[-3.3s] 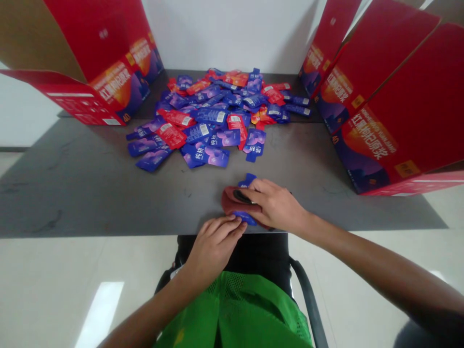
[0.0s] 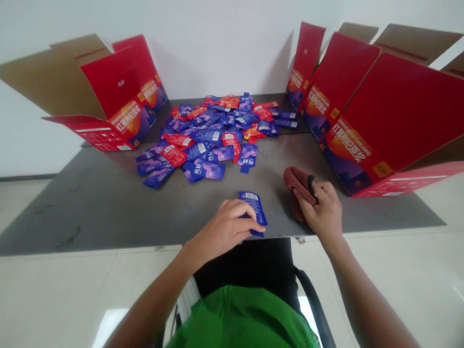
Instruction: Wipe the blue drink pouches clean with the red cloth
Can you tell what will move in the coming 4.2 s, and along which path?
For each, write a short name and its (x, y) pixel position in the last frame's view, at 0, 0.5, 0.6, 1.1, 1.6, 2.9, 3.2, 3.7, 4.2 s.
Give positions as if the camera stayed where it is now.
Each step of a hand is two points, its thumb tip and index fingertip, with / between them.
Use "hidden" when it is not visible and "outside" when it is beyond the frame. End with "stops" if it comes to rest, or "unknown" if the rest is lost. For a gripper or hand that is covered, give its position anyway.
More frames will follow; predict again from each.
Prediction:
red cloth: (299, 189) (272, 189) (241, 213) (243, 197) (243, 197) (243, 203) (249, 179) (245, 189) (243, 202)
blue drink pouch: (252, 211) (248, 210) (247, 198) (247, 218) (247, 218) (246, 219) (247, 210) (246, 213) (246, 218)
left hand: (256, 232)/(264, 232) (248, 250)/(256, 240) (246, 250)/(255, 241) (246, 250)/(254, 242) (246, 248)/(254, 241) stops
right hand: (298, 192)/(300, 189) (274, 197)/(273, 187) (251, 219)/(245, 206) (250, 206)/(244, 190) (248, 205)/(242, 190) (245, 209)/(241, 197) (251, 185)/(250, 174) (247, 191)/(245, 181) (244, 207)/(240, 196)

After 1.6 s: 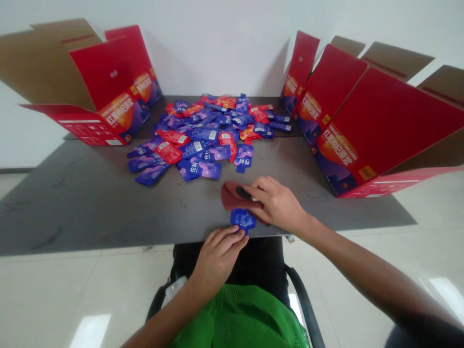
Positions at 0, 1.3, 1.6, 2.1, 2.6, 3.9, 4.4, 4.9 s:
red cloth: (239, 196) (239, 202) (245, 179) (241, 188) (238, 201) (288, 182) stops
blue drink pouch: (244, 217) (242, 217) (243, 209) (243, 212) (242, 217) (112, 205) (82, 170) (88, 172)
left hand: (241, 246)/(249, 239) (241, 245)/(249, 238) (242, 245)/(249, 238) (242, 245)/(249, 237) (242, 244)/(250, 237) (114, 232)/(120, 222) (101, 187)/(99, 180) (159, 179)/(152, 170)
right hand: (244, 204)/(239, 189) (241, 208)/(237, 196) (247, 184)/(246, 174) (243, 191)/(241, 180) (240, 207)/(236, 196) (286, 186)/(292, 183) (285, 184)/(289, 181) (284, 186)/(288, 181)

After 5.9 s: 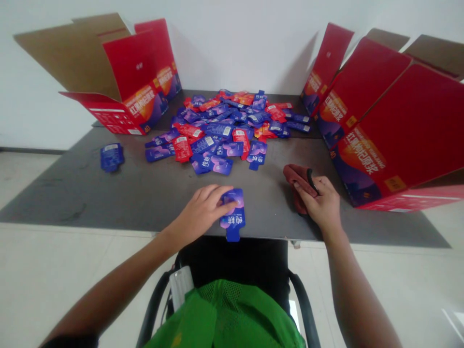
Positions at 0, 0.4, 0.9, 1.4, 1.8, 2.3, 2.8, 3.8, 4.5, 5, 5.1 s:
red cloth: (299, 185) (299, 185) (231, 205) (231, 191) (240, 178) (235, 182) (225, 196) (224, 211) (238, 177) (237, 176) (223, 197)
blue drink pouch: (233, 210) (235, 205) (233, 222) (232, 214) (234, 206) (234, 209) (231, 216) (235, 196) (234, 206) (234, 206) (231, 217)
left hand: (222, 210)/(238, 205) (238, 244)/(244, 224) (220, 248)/(230, 240) (224, 246)/(234, 238) (227, 243)/(233, 236) (227, 241)/(233, 236) stops
right hand: (297, 186)/(299, 184) (296, 186)/(299, 185) (242, 215)/(237, 201) (238, 200)/(231, 184) (241, 186)/(237, 175) (239, 190)/(235, 177) (233, 202)/(228, 187) (232, 214)/(225, 202) (238, 185)/(236, 174) (240, 182)/(237, 172) (232, 203)/(226, 190)

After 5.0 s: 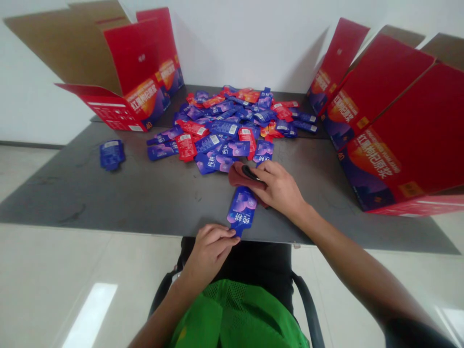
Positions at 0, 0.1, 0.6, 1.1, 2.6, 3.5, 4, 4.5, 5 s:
red cloth: (246, 177) (232, 199) (237, 197) (232, 205) (242, 190) (282, 173) (293, 183) (298, 181) (297, 181)
blue drink pouch: (242, 208) (239, 220) (240, 218) (240, 223) (241, 212) (244, 205) (247, 214) (249, 199) (251, 202)
left hand: (234, 241)/(241, 239) (234, 241)/(240, 239) (233, 241)/(241, 239) (233, 241)/(240, 240) (234, 242)/(241, 239) (244, 244)/(247, 228) (237, 244)/(252, 232) (233, 208)/(224, 182) (237, 248)/(245, 234)
right hand: (249, 184)/(246, 173) (242, 206)/(235, 192) (244, 205)/(239, 191) (243, 212)/(235, 197) (244, 195)/(241, 183) (282, 175)/(283, 170) (294, 186)/(294, 183) (298, 182)/(298, 178) (297, 182)/(298, 180)

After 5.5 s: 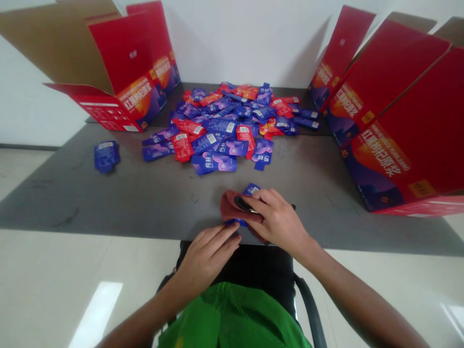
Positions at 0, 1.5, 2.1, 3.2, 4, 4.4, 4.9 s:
red cloth: (239, 207) (255, 175) (231, 201) (240, 200) (238, 196) (255, 178) (257, 175)
blue drink pouch: (249, 195) (246, 205) (239, 219) (240, 216) (240, 216) (246, 207) (248, 205)
right hand: (245, 214)/(239, 199) (258, 184)/(254, 171) (244, 207)/(236, 191) (246, 204)/(240, 190) (248, 204)/(241, 188) (258, 185)/(255, 171) (260, 183)/(257, 170)

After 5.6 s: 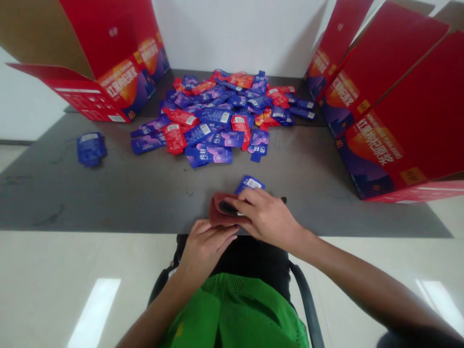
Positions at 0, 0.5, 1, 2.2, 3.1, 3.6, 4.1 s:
red cloth: (227, 210) (236, 187) (281, 161) (286, 164) (284, 165) (284, 165) (288, 163)
blue drink pouch: (249, 189) (240, 207) (246, 197) (108, 157) (109, 144) stops
blue drink pouch: (219, 155) (219, 155) (219, 155) (219, 155) (219, 155) (238, 160) (245, 204)
left hand: (235, 235)/(239, 229) (235, 236)/(240, 229) (245, 239)/(245, 222) (116, 168)/(110, 165) (203, 168)/(201, 162) (228, 174)/(226, 159) (232, 207)/(233, 200)
right hand: (238, 214)/(229, 198) (246, 195)/(240, 179) (281, 163)/(281, 155) (285, 167)/(285, 159) (283, 166)/(284, 159) (284, 167)/(283, 157) (286, 165)/(287, 156)

